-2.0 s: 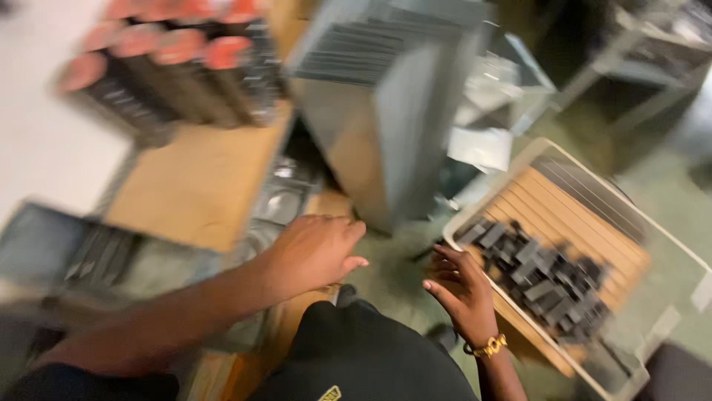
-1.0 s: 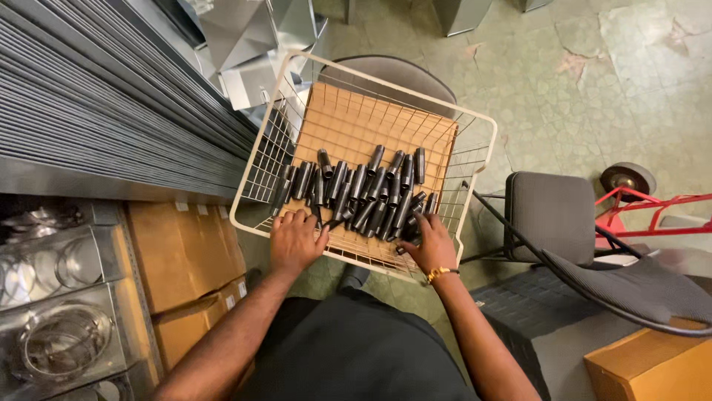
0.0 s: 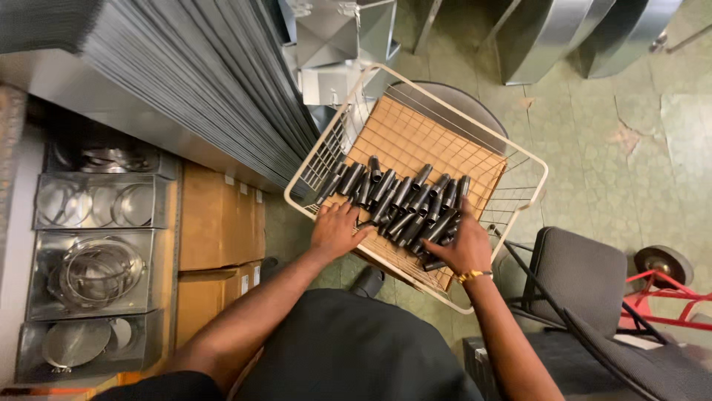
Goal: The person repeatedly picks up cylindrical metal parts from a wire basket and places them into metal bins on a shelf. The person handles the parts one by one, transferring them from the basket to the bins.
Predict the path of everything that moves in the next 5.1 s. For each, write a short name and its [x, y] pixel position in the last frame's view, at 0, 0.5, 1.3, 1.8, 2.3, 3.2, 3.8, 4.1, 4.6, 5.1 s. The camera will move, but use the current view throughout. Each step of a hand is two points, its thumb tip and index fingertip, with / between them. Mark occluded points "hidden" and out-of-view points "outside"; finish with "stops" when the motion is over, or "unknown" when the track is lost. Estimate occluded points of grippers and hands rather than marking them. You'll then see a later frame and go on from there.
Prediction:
dark threaded metal pipe: [442, 226] [326, 258] outside outside outside outside outside outside outside hidden
left hand: [370, 226]/[353, 220] [329, 279]/[330, 241] outside outside outside outside outside outside [208, 267]/[209, 250] [357, 233]/[355, 223]
right hand: [420, 246]/[461, 200] [325, 292]/[325, 280] [85, 306]/outside [35, 325]/outside [35, 321]/outside [129, 309]/[78, 237] [166, 304]/[124, 236] [166, 305]/[125, 230] [259, 306]/[268, 233] [410, 277]/[437, 250]

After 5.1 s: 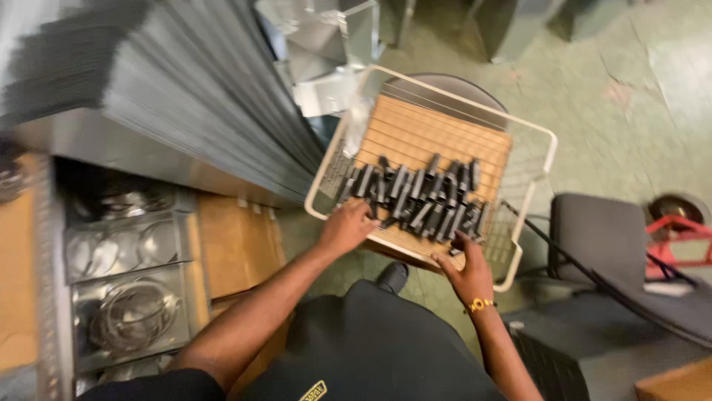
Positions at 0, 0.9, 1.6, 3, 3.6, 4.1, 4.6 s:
dark threaded metal pipe: hidden [487, 213] [466, 228] outside outside outside outside
left hand: [376, 227]/[372, 218] [381, 209]/[370, 212] [389, 211]/[369, 209] outside outside outside [12, 395]/outside
right hand: [435, 261]/[457, 230] [464, 237]/[475, 226] [448, 256]/[497, 202] outside outside outside [250, 318]/[234, 269]

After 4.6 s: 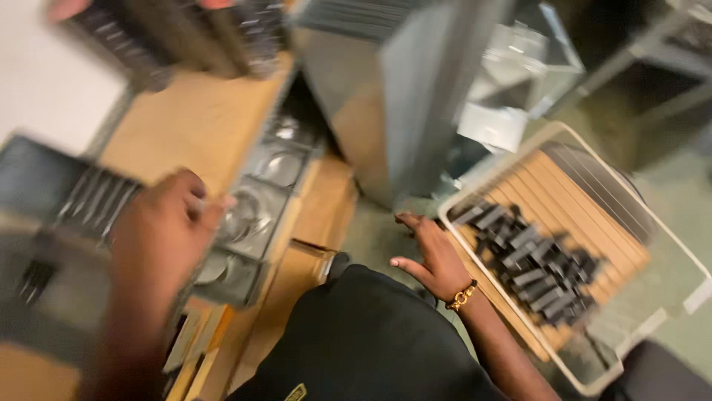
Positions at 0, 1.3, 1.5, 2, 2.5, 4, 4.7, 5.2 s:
dark threaded metal pipe: hidden hidden hidden hidden hidden [636, 278] [355, 293] outside
left hand: [229, 211]/[204, 198] [502, 239]/[487, 244] [495, 240]/[482, 246] [498, 241]/[486, 246] [501, 240]/[489, 245] [503, 234]/[488, 237] [373, 297]/[373, 277] outside
right hand: [389, 264]/[398, 217] [553, 323]/[558, 339] [553, 324]/[557, 341] [554, 324]/[557, 340] [588, 336]/[610, 305] [573, 291]/[670, 263] [375, 324]/[392, 277] [275, 350]/[253, 300]

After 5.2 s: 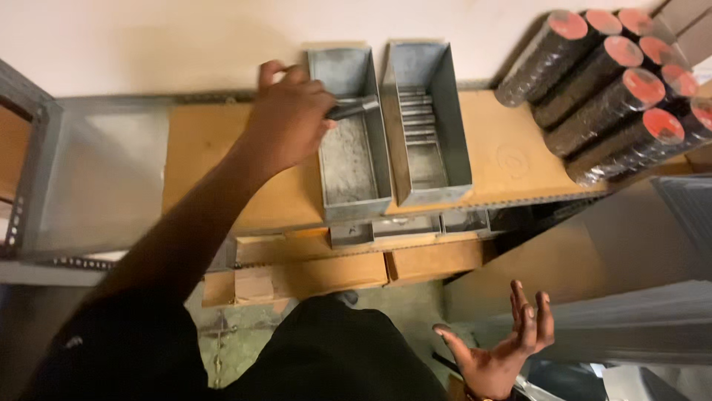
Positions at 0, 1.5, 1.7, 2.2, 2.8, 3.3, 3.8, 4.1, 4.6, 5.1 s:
left hand: [331, 123]/[324, 115] [525, 327]/[504, 308] outside/[533, 390] outside outside outside outside outside outside outside
right hand: [439, 328]/[527, 307] outside outside outside outside outside outside outside outside outside

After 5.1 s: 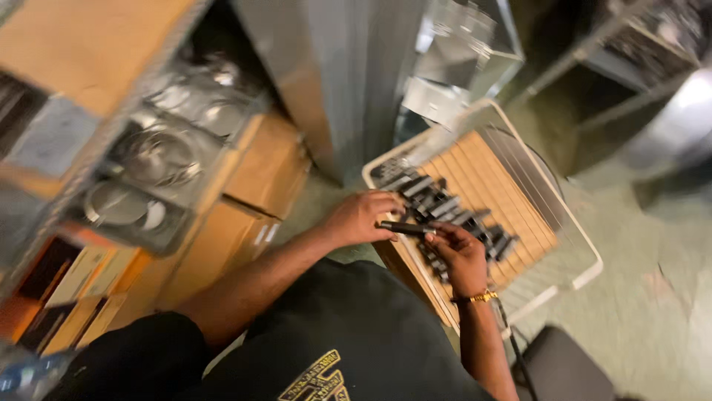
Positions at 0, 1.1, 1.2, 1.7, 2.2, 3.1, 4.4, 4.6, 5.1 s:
dark threaded metal pipe: [405, 228] outside outside outside outside hidden hidden hidden hidden
dark threaded metal pipe: hidden hidden hidden hidden hidden hidden hidden [483, 286] [498, 295]
left hand: [398, 243]/[406, 207] outside outside outside outside [380, 238]/[376, 227] [412, 222]/[405, 215] stops
right hand: [428, 238]/[434, 223] [246, 190]/[247, 169] [245, 190]/[246, 169] [254, 203]/[257, 190] [306, 213]/[306, 197] [434, 291]/[448, 295] [478, 279]/[486, 283] [478, 278]/[484, 281] [492, 295]/[498, 299]

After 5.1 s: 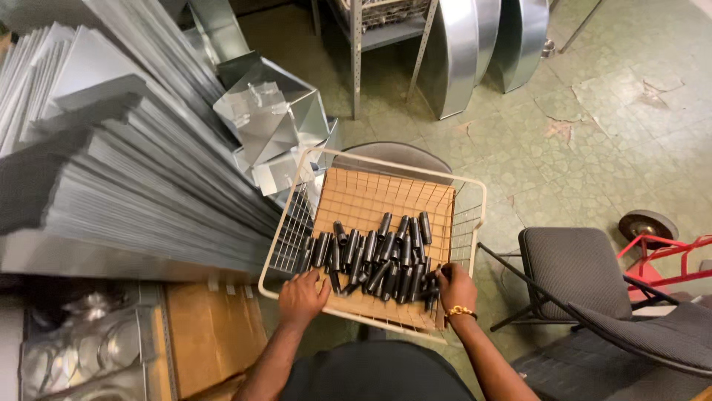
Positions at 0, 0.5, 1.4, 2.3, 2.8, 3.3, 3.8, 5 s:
dark threaded metal pipe: [436, 275] [337, 303] outside outside outside outside outside hidden
left hand: [327, 281]/[317, 283] [326, 319]/[307, 277] outside outside outside outside outside [330, 271]/[323, 267]
right hand: [436, 276]/[444, 273] [358, 296]/[360, 287] outside outside outside outside outside [393, 305]/[409, 307]

